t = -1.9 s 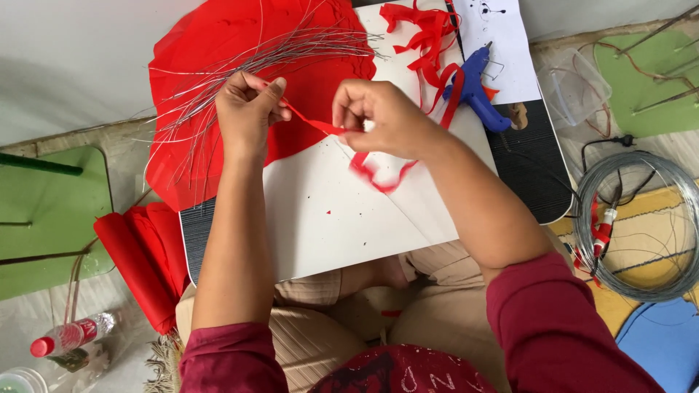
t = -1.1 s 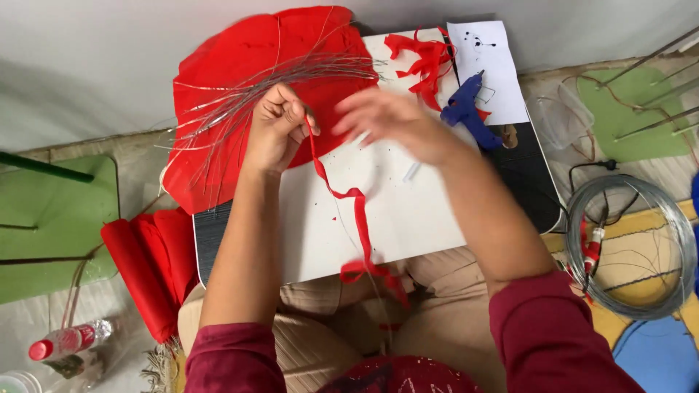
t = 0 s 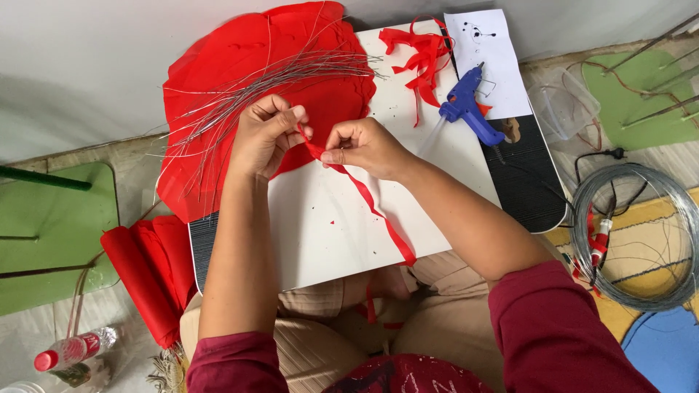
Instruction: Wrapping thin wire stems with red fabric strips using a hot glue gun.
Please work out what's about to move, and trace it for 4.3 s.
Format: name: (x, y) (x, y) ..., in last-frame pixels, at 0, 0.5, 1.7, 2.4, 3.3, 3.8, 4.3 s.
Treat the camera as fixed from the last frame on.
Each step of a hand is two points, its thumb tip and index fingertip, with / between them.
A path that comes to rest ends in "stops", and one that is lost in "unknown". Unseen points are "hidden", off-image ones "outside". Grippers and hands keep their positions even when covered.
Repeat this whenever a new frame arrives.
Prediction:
long red fabric strip: (374, 210) (371, 197) (374, 198) (381, 194) (384, 209) (373, 205) (369, 202)
thin wire stem: (355, 210) (349, 204) (380, 199) (345, 121) (367, 193) (361, 190) (361, 185)
left hand: (303, 108)/(295, 113) (300, 110)/(303, 119) (316, 120)/(312, 118) (314, 115)/(310, 109) (323, 119)/(325, 112) (351, 144)/(352, 136) (355, 132)/(352, 130)
right hand: (322, 159)/(328, 159) (341, 147)/(351, 147) (333, 128)/(336, 132) (358, 99)/(360, 109) (359, 121)/(375, 116) (355, 108)/(373, 111) (351, 105)/(355, 80)

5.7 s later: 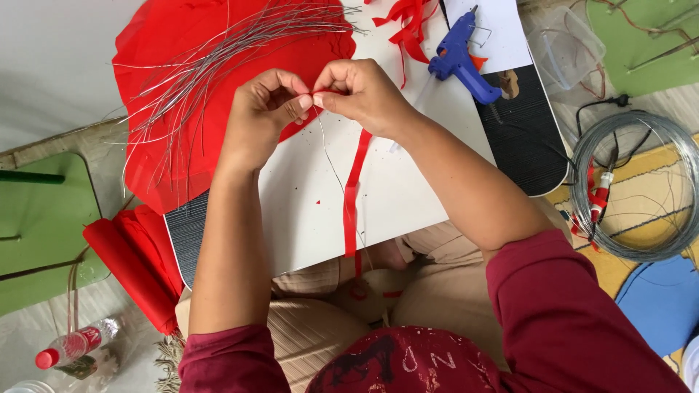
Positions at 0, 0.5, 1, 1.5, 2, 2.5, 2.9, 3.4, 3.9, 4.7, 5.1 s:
long red fabric strip: (352, 188) (378, 185) (370, 186) (372, 186) (373, 185) (378, 182) (378, 190) (382, 183) (370, 183) (363, 184) (373, 188)
thin wire stem: (336, 175) (339, 171) (377, 162) (413, 183) (404, 173) (396, 164) (399, 169) (403, 176) (378, 170) (387, 160) (375, 162)
left hand: (313, 100)/(304, 96) (285, 85)/(274, 50) (298, 93)/(286, 56) (309, 89)/(296, 61) (312, 90)/(298, 62) (311, 90)/(294, 60) (310, 103)/(304, 92) (310, 100)/(309, 96) (310, 99)/(311, 98) (314, 104)/(310, 90) (303, 95)/(304, 91)
right hand: (314, 98)/(317, 102) (323, 83)/(306, 106) (313, 99)/(306, 115) (317, 102)/(327, 115) (313, 95)/(323, 117) (315, 94)/(315, 104) (313, 102)/(317, 114) (305, 102)/(316, 104) (319, 94)/(337, 95) (322, 96)/(326, 95) (328, 96)/(330, 115)

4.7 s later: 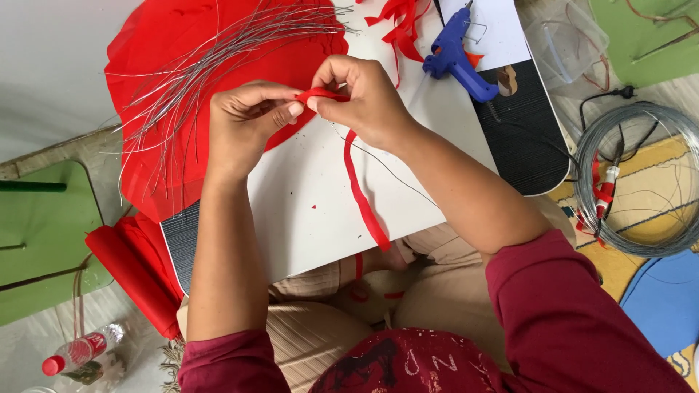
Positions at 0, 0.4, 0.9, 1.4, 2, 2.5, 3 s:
long red fabric strip: (356, 188) (367, 191) (371, 182) (367, 169) (360, 162) (361, 169) (362, 168)
thin wire stem: (380, 163) (368, 165) (356, 167) (352, 160) (328, 162) (328, 178) (328, 179)
blue hot glue gun: (451, 52) (451, 52) (451, 52) (455, 43) (354, 61) (343, 75) (345, 75)
left hand: (304, 108)/(299, 94) (292, 99)/(294, 95) (286, 98)/(286, 97) (268, 81)/(268, 82) (260, 78)/(261, 83) (266, 82)/(262, 87) (267, 83)/(263, 86)
right hand: (312, 100)/(315, 99) (318, 100)/(320, 119) (291, 128)/(305, 87) (466, 84)/(496, 34) (359, 87)/(368, 116) (357, 101)/(340, 107) (358, 100)/(343, 102)

